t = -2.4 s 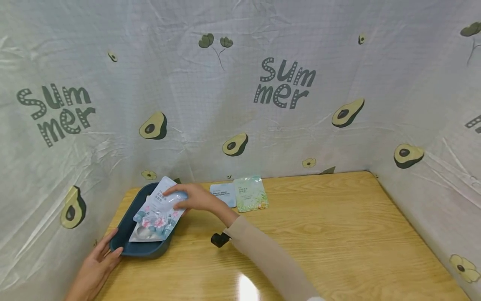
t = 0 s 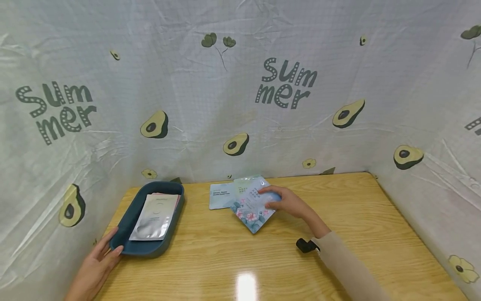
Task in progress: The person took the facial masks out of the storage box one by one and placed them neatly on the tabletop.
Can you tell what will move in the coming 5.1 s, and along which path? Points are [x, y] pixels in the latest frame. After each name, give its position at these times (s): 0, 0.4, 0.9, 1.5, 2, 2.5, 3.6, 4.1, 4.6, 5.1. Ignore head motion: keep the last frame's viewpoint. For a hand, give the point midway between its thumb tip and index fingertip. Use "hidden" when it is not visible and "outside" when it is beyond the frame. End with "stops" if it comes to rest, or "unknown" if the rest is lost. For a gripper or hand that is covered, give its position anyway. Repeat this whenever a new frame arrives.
blue floral facial mask packet: [256, 205] [265, 204] [277, 204] [289, 200] [288, 192] [284, 189] [280, 193] stops
right hand: [258, 199] [268, 199] [279, 198] [289, 194] [286, 185] [281, 183] [277, 187] [275, 186] [251, 179] [227, 183]

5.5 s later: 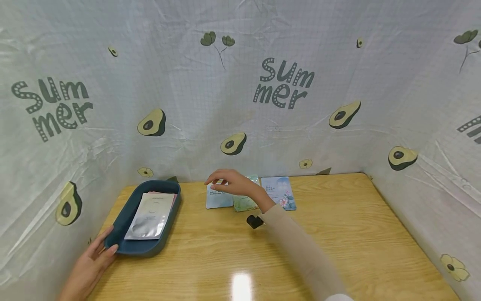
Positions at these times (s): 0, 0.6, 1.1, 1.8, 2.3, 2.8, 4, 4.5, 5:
right hand: [205, 187] [176, 195] [155, 195] [149, 200] [149, 209] [148, 206] [133, 206] [138, 212] [151, 198]

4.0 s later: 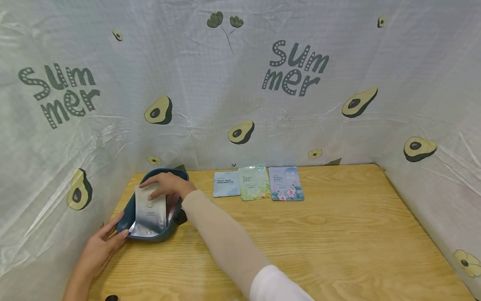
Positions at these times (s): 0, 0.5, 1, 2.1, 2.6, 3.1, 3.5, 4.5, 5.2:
cream and silver facial mask packet: [151, 208] [151, 209] [157, 199] [202, 184] [222, 186] [237, 187] [252, 188] [303, 199] [325, 203]
right hand: [141, 194] [146, 199] [158, 186] [208, 172] [228, 175] [245, 176] [260, 177] [310, 189] [329, 188]

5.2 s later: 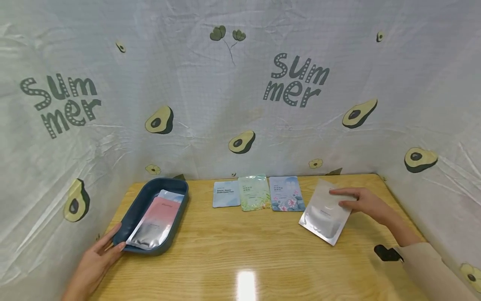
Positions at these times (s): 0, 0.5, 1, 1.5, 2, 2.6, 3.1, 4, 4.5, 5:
cream and silver facial mask packet: [327, 213] [330, 202] [323, 197] [322, 196] [318, 189] stops
right hand: [331, 198] [330, 189] [319, 179] [321, 181] [320, 180] [316, 184] [306, 174] [264, 178] [239, 178] [222, 184]

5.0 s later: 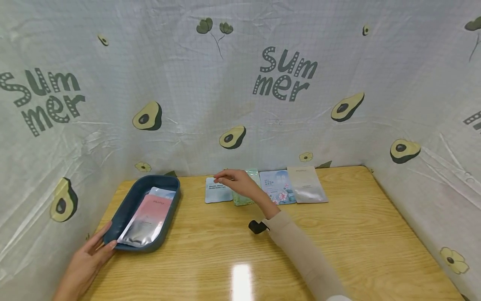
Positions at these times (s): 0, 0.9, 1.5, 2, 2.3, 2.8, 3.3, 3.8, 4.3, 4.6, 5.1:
pink and silver facial mask packet: [147, 220] [147, 220] [147, 220] [147, 220] [147, 220] [147, 220] [147, 221] [143, 219] [142, 218] [143, 214] [154, 205]
right hand: [213, 179] [180, 179] [142, 174] [134, 191] unknown

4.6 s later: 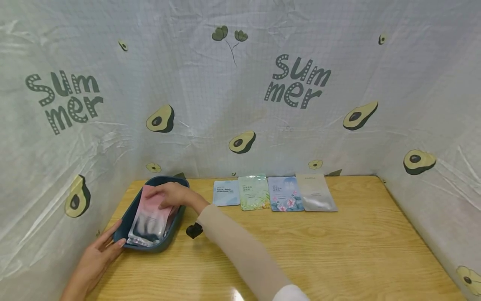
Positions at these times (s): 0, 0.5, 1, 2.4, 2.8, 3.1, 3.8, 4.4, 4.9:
pink and silver facial mask packet: [153, 213] [163, 205] [179, 195] [223, 210] [224, 219] [221, 221] [217, 224] stops
right hand: [150, 202] [165, 190] [184, 182] [221, 195] [219, 206] [219, 210] [215, 215] stops

